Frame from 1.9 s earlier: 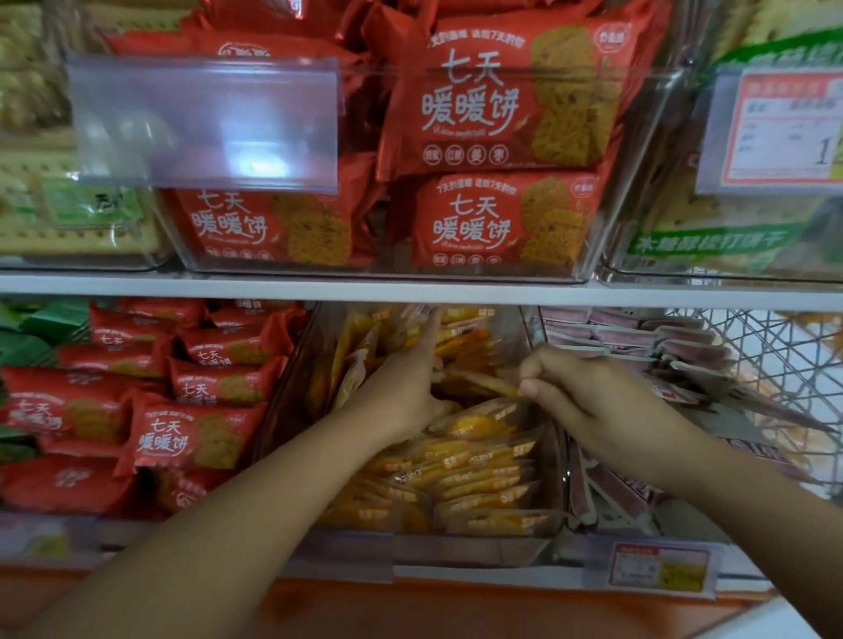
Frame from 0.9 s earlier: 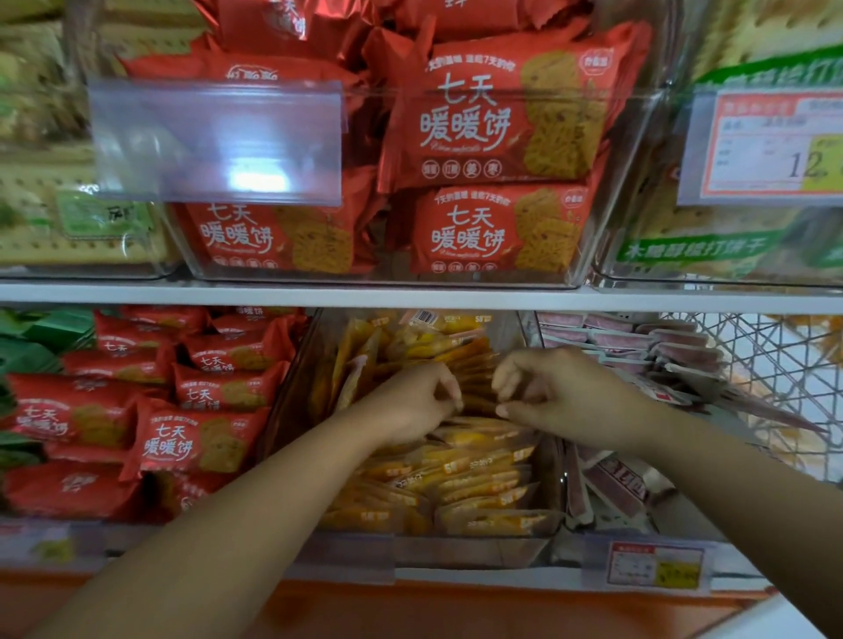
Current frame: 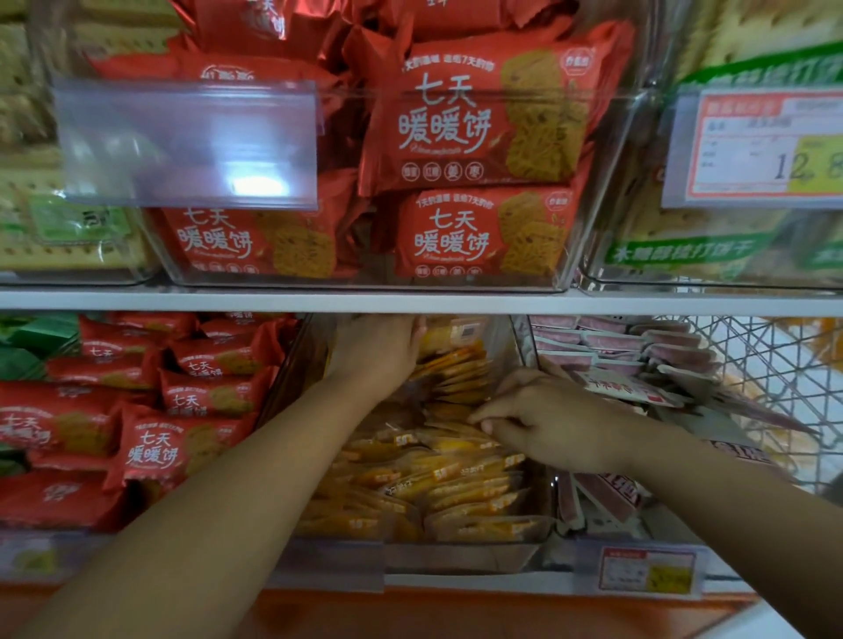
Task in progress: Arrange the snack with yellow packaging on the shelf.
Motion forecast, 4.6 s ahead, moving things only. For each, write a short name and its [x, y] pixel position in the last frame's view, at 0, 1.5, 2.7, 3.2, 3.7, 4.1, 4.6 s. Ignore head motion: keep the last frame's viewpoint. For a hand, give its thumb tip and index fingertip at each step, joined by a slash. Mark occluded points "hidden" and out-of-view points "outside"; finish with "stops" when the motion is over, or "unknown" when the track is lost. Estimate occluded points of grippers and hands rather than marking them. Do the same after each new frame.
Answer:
bunch of yellow-orange dried mango packets: hidden [585, 366] [568, 401] [470, 457] [475, 444] [612, 464] [581, 488]
yellow mango packet with pink back: hidden hidden [461, 481] [458, 551] [447, 531] [435, 463] [443, 457]
left hand: [420, 323]/[420, 321] [449, 360]/[453, 352] [382, 445]/[399, 424] [369, 506]/[380, 485] [372, 486]/[385, 463] [374, 462]/[370, 454] [426, 491]/[415, 496]
right hand: [478, 414]/[451, 408] [583, 338]/[585, 328] [576, 379]/[565, 378] [477, 428]/[471, 424] [475, 429]/[461, 416] [630, 471]/[577, 446] [587, 507]/[546, 450]

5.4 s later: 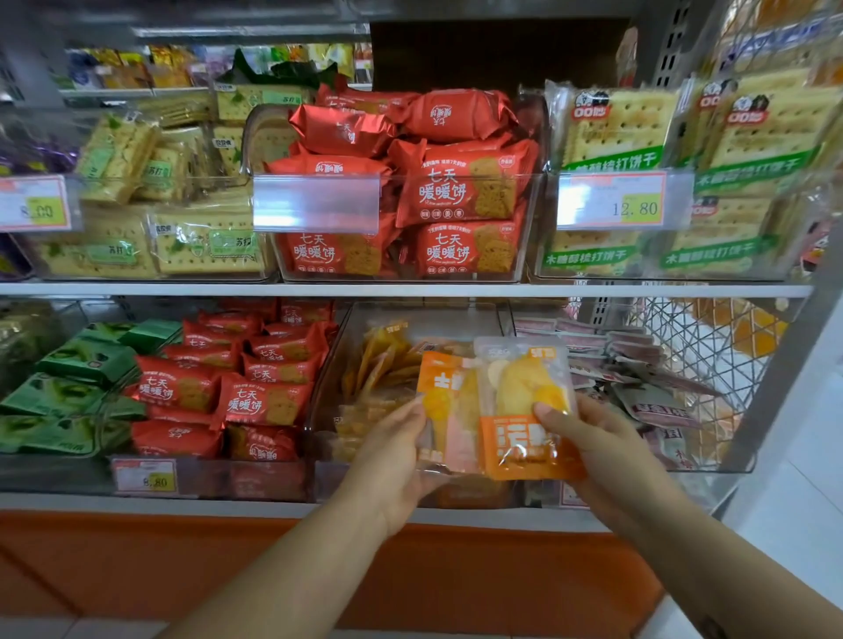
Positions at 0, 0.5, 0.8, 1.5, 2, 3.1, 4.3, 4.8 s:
bunch of yellow-orange dried mango packets: [526, 410] [461, 452] [454, 436] [489, 439] [507, 425] [501, 431] [461, 338] [455, 341]
left hand: [423, 405]/[446, 391] [417, 387]/[453, 419] [425, 432]/[434, 413] [460, 385]/[471, 403] [509, 410]/[472, 349] [494, 471]/[484, 364] [404, 353]/[411, 350] [389, 354]/[398, 353]
right hand: [534, 406]/[521, 395] [502, 478]/[480, 467] [512, 454]/[482, 444] [520, 445]/[506, 427] [525, 422]/[506, 397] [497, 480]/[472, 391] [472, 326]/[471, 319] [472, 328]/[474, 322]

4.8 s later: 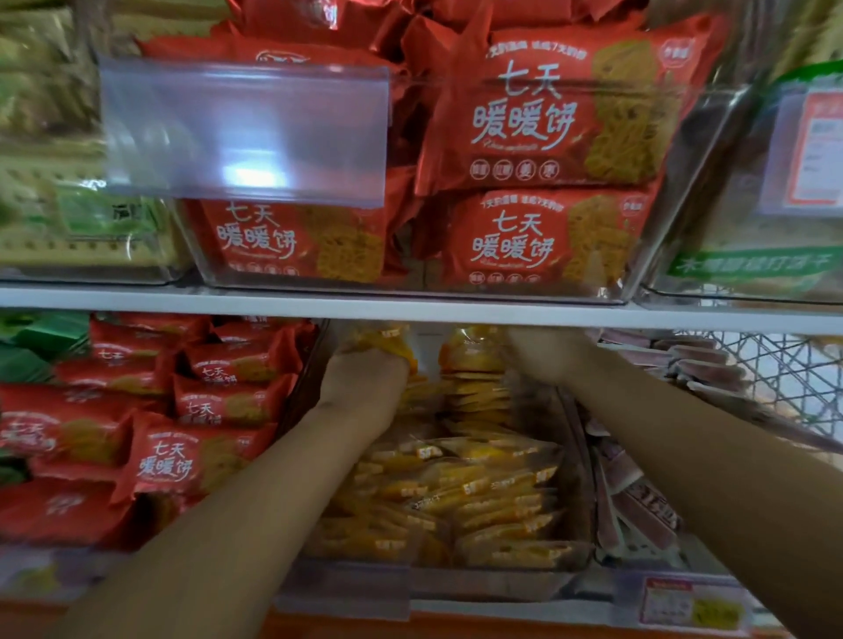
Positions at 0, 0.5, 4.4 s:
left hand: [386, 374]/[397, 369] [425, 373]/[447, 362] unknown
right hand: [498, 338]/[499, 328] [485, 355]/[481, 328] unknown

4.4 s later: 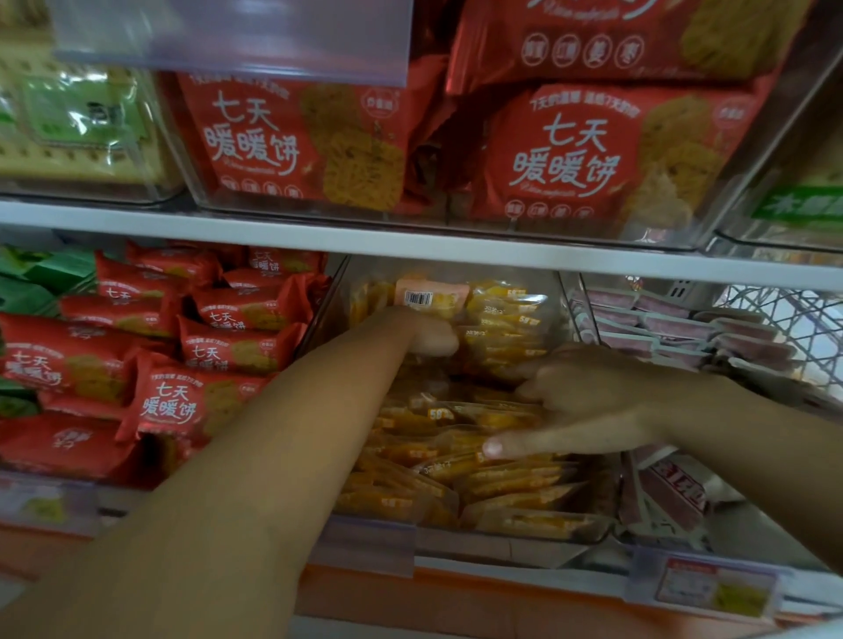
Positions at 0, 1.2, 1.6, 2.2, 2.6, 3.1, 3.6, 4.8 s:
yellow dried mango packet: [431, 300] [431, 300] [454, 331] [430, 325] [470, 359] [581, 377] [629, 411] [486, 401]

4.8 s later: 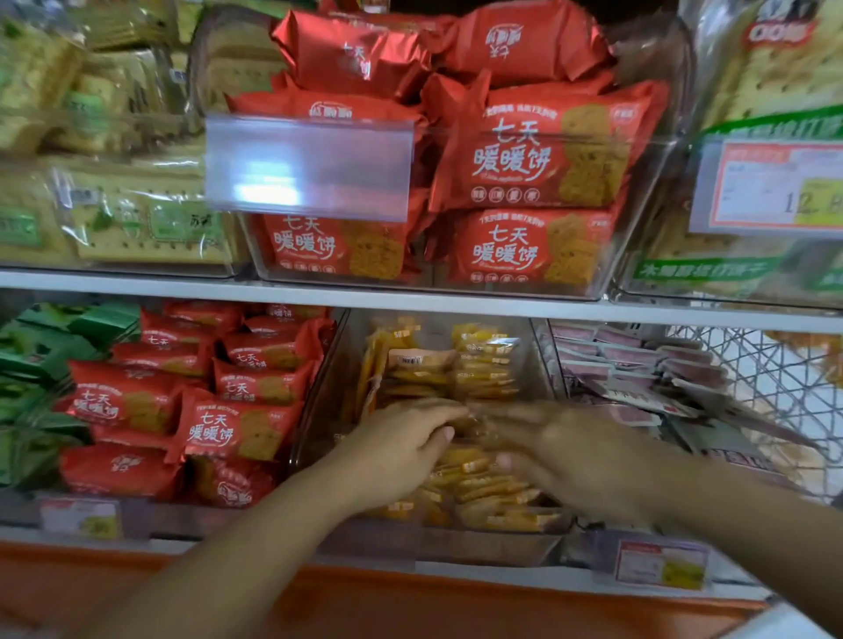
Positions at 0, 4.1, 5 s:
yellow dried mango packet: [420, 362] [417, 361] [492, 359]
left hand: [457, 421]/[479, 395] [385, 331]/[407, 336] [430, 375]/[456, 339]
right hand: [491, 443]/[469, 413] [475, 418]/[474, 411] [524, 364]/[534, 323]

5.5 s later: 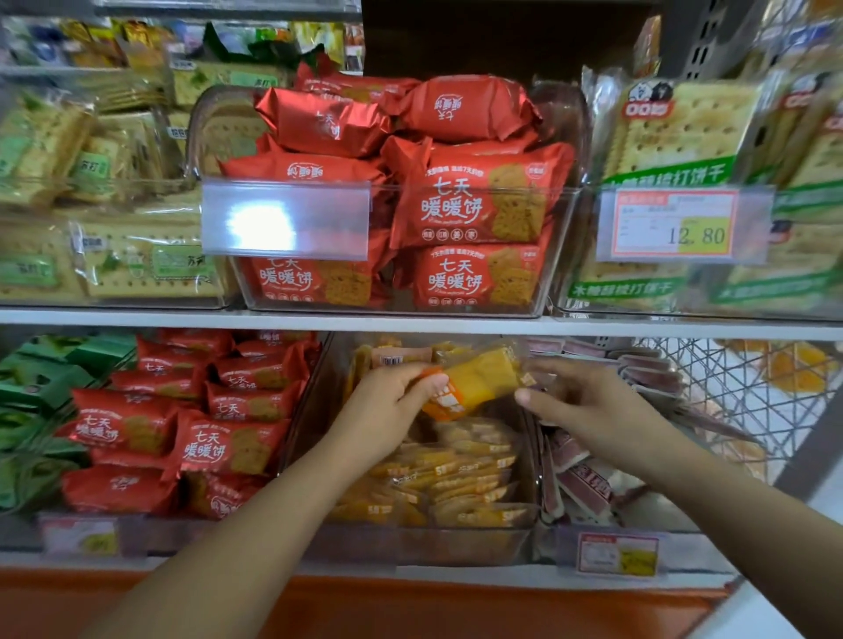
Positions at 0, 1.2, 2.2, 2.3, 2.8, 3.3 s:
yellow dried mango packet: [474, 382] [449, 421] hidden hidden hidden hidden
yellow dried mango packet: [400, 357] [400, 357] [393, 356] [383, 359] [398, 361] [384, 390]
left hand: [443, 372]/[452, 373] [417, 424]/[444, 393] [355, 444]/[373, 454] [353, 444]/[374, 456] [350, 455]/[371, 468] [353, 452]/[373, 461]
right hand: [512, 392]/[506, 368] [458, 436]/[443, 430] [390, 371]/[399, 362] [388, 384]/[392, 382] [393, 448]/[374, 405] [381, 370]/[384, 356]

